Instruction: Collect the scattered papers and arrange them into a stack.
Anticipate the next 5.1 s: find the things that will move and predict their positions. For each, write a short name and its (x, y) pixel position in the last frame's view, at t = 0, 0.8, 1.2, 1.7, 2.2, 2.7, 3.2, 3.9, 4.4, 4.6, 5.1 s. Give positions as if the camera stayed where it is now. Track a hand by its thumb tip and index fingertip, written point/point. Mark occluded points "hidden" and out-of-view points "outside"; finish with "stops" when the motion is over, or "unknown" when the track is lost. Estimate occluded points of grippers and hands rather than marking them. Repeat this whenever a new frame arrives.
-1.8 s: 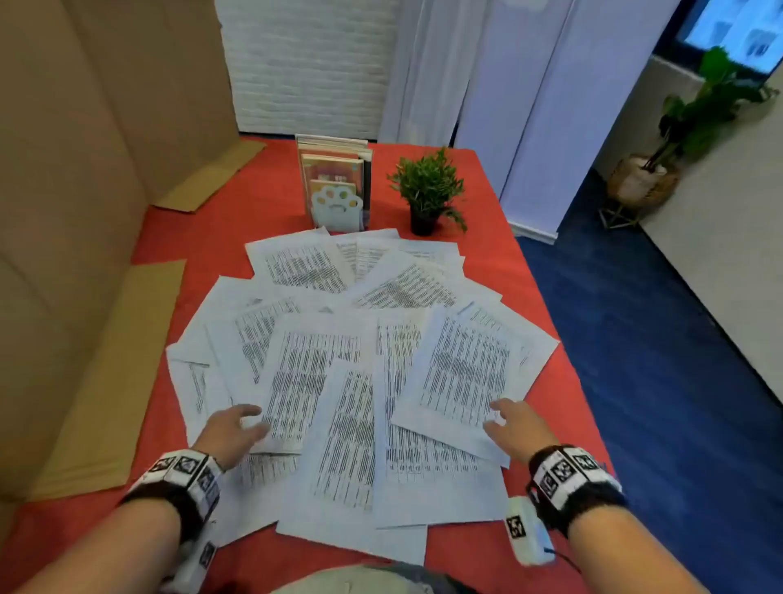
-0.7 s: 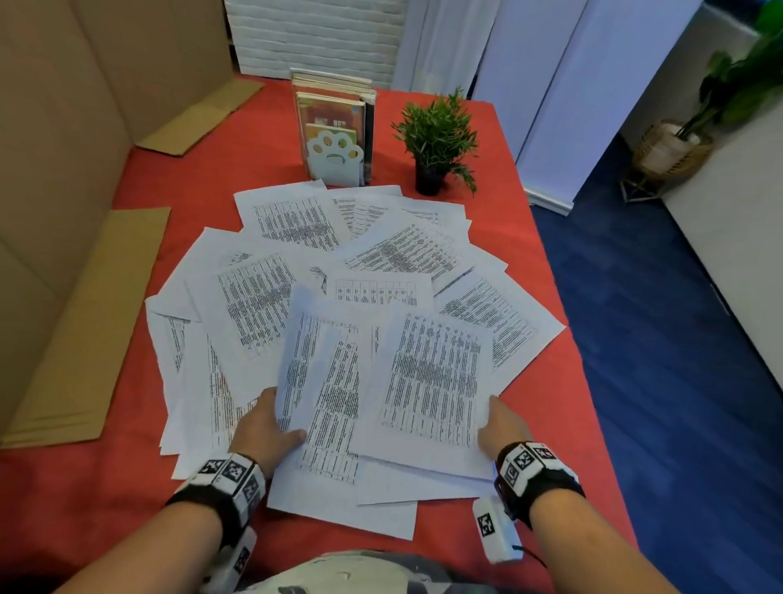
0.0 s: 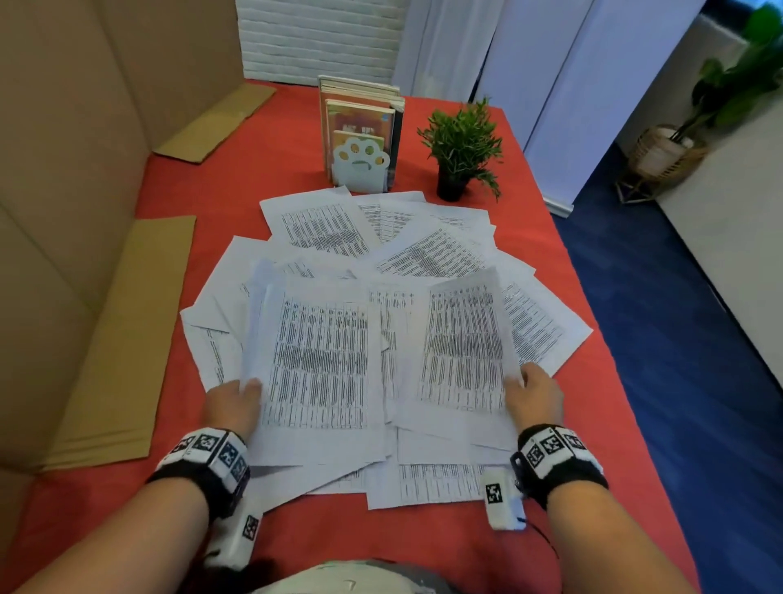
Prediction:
stack of printed white papers: (361, 365) (357, 350) (355, 342) (368, 350) (381, 385) (344, 385) (349, 398) (281, 403) (272, 372) (284, 367) (318, 331)
left hand: (253, 380)/(253, 398) (271, 371)/(264, 372) (244, 374)/(240, 368) (289, 371)/(296, 371) (265, 408)/(235, 373) (242, 410)/(238, 383) (295, 383)/(274, 381) (218, 412)/(219, 392) (219, 393)/(209, 369) (240, 390)/(233, 371) (245, 329)/(240, 313)
right hand: (516, 378)/(517, 389) (488, 369)/(500, 358) (531, 352)/(527, 356) (420, 381)/(416, 362) (448, 407)/(443, 394) (480, 395)/(478, 398) (400, 397)/(396, 397) (382, 307)/(397, 266) (443, 252)/(443, 259) (467, 305)/(464, 318) (402, 359)/(399, 345)

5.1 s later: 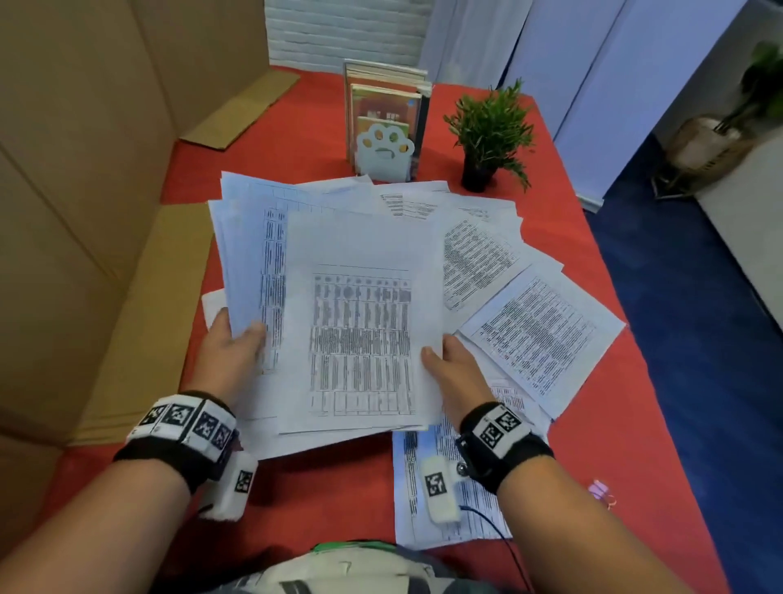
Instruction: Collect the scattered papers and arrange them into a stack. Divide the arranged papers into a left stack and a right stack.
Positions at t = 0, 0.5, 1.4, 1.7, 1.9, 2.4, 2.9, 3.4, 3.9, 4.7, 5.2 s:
stack of printed white papers: (336, 321) (379, 386) (390, 406) (386, 321) (392, 294) (393, 339) (393, 349) (384, 337) (370, 319) (322, 322) (302, 322)
loose bunch of printed white papers: hidden hidden hidden hidden hidden hidden hidden hidden hidden (531, 322) (417, 341)
left hand: (263, 316)/(259, 300) (331, 391)/(323, 379) (337, 397)/(331, 329) (341, 322)/(334, 301) (346, 318)/(334, 285) (343, 297)/(302, 279) (342, 315)/(292, 270) (342, 370)/(337, 340) (340, 345)/(331, 336) (284, 356)/(281, 341) (272, 360)/(266, 346)
right hand: (421, 352)/(418, 338) (505, 418)/(515, 388) (446, 414)/(464, 382) (456, 325)/(462, 298) (453, 325)/(473, 287) (452, 360)/(462, 302) (472, 345)/(490, 273) (435, 367)/(432, 336) (420, 342)/(415, 334) (561, 373)/(587, 352) (464, 363)/(440, 327)

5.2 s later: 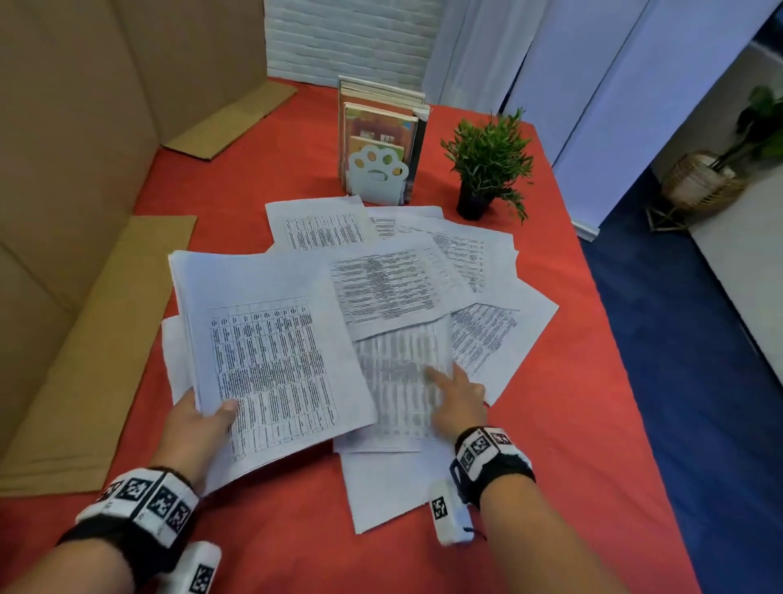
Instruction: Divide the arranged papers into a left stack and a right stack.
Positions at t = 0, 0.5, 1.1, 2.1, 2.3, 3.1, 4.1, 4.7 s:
stack of printed white papers: (269, 361) (285, 373) (298, 379) (543, 385) (547, 383) stops
loose bunch of printed white papers: (398, 386) (365, 462) (365, 462) (277, 408) (263, 416) (329, 452) (299, 458) (331, 468)
left hand: (232, 403)/(227, 385) (236, 414)/(235, 399) (251, 413)/(245, 403) (284, 393)/(259, 352) (242, 397)/(198, 364) (243, 391)/(219, 378) (155, 430)/(159, 417) (229, 427)/(232, 416)
right hand: (449, 412)/(425, 369) (461, 363)/(470, 331) (384, 371)/(387, 357) (621, 431)/(617, 414) (568, 404)/(564, 374) (404, 379)/(399, 363) (434, 423)/(433, 407) (391, 425)/(390, 408)

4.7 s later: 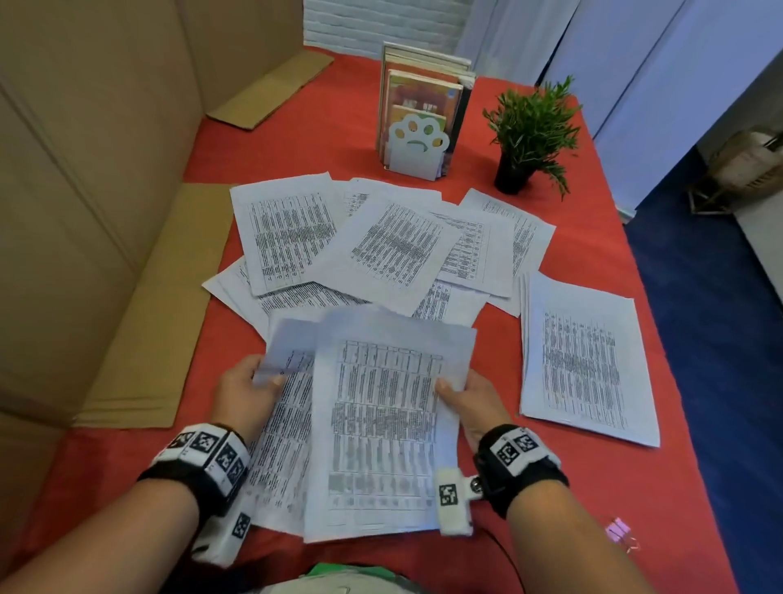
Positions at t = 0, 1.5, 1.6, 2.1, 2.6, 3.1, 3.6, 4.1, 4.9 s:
loose bunch of printed white papers: (373, 423) (319, 326) (311, 303) (313, 292) (314, 327) (320, 365) (351, 366) (355, 378) (334, 387)
left hand: (283, 378)/(286, 368) (268, 309)/(269, 301) (259, 291)/(258, 285) (266, 277)/(263, 282) (262, 314)/(250, 324) (269, 361)/(259, 346) (234, 365)/(231, 352) (243, 388)/(255, 390) (257, 391)/(239, 388)
right hand: (432, 384)/(430, 369) (402, 302)/(396, 290) (419, 296)/(417, 279) (446, 301)/(438, 299) (460, 313)/(453, 294) (393, 329)/(392, 326) (444, 349)/(439, 341) (427, 358)/(429, 354) (474, 359)/(483, 335)

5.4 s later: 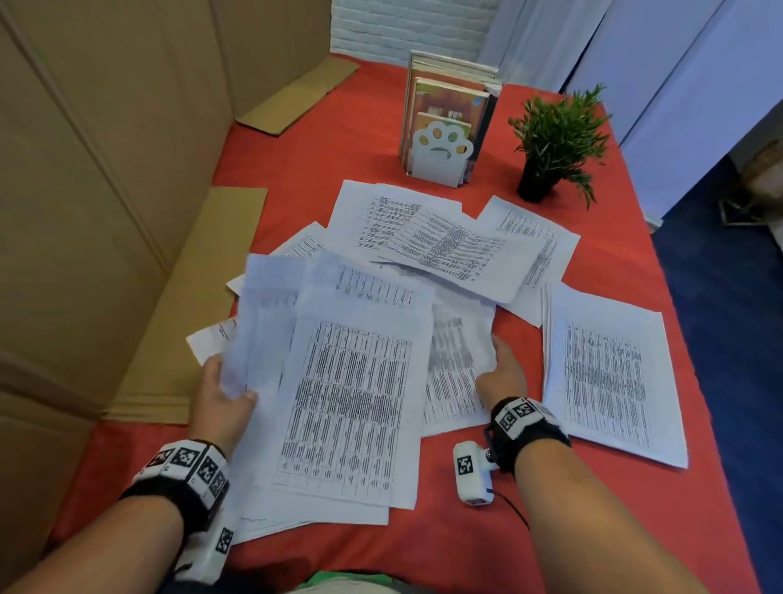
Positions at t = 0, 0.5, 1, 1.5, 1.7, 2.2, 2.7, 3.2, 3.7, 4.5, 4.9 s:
loose bunch of printed white papers: (343, 392) (367, 430) (385, 431) (421, 400) (417, 382) (323, 365) (315, 369) (292, 358) (302, 341) (342, 379) (304, 356)
few printed white sheets: (450, 247) (450, 247) (450, 247) (450, 247) (450, 247) (450, 247) (415, 215) (409, 226) (392, 231) (477, 361) (458, 354)
left hand: (251, 393)/(237, 355) (281, 373)/(268, 363) (340, 383)/(306, 351) (321, 328)/(325, 326) (301, 350)/(308, 328) (277, 383)/(257, 350) (265, 398)/(251, 345) (241, 393)/(235, 356) (251, 378)/(244, 343) (288, 383)/(278, 368) (258, 377)/(252, 364)
right hand: (489, 377)/(489, 336) (452, 380)/(448, 389) (434, 397)/(441, 382) (477, 391)/(476, 369) (471, 364)/(469, 347) (442, 307)/(440, 287) (466, 310)/(473, 276) (458, 291)/(479, 268) (440, 307)/(428, 284) (516, 383)/(522, 354) (511, 358)/(507, 360)

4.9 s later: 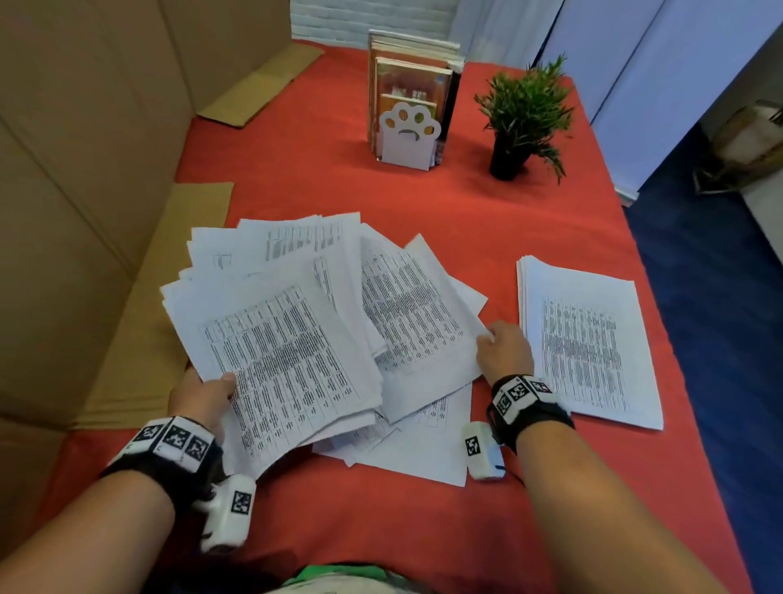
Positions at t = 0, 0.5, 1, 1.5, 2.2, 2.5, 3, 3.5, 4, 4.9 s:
loose bunch of printed white papers: (279, 349) (323, 360) (354, 365) (372, 376) (326, 374) (302, 371) (287, 359) (292, 350) (285, 334) (375, 391)
few printed white sheets: (410, 328) (431, 311) (451, 319) (470, 321) (440, 333) (426, 350) (433, 344) (433, 357) (450, 364) (475, 364)
left hand: (232, 374)/(226, 362) (273, 380)/(271, 363) (304, 369)/(303, 353) (335, 366)/(291, 349) (273, 377)/(271, 360) (250, 374)/(248, 359) (240, 368)/(229, 358) (254, 358)/(241, 347) (252, 350)/(242, 335) (321, 361)/(314, 371)
right hand: (487, 336)/(484, 338) (457, 301)/(458, 293) (462, 354)/(448, 325) (439, 363)/(437, 343) (446, 364)/(427, 340) (468, 365)/(454, 352) (504, 344)/(498, 341) (472, 329)/(480, 318) (502, 349)/(497, 337) (482, 356)/(484, 348)

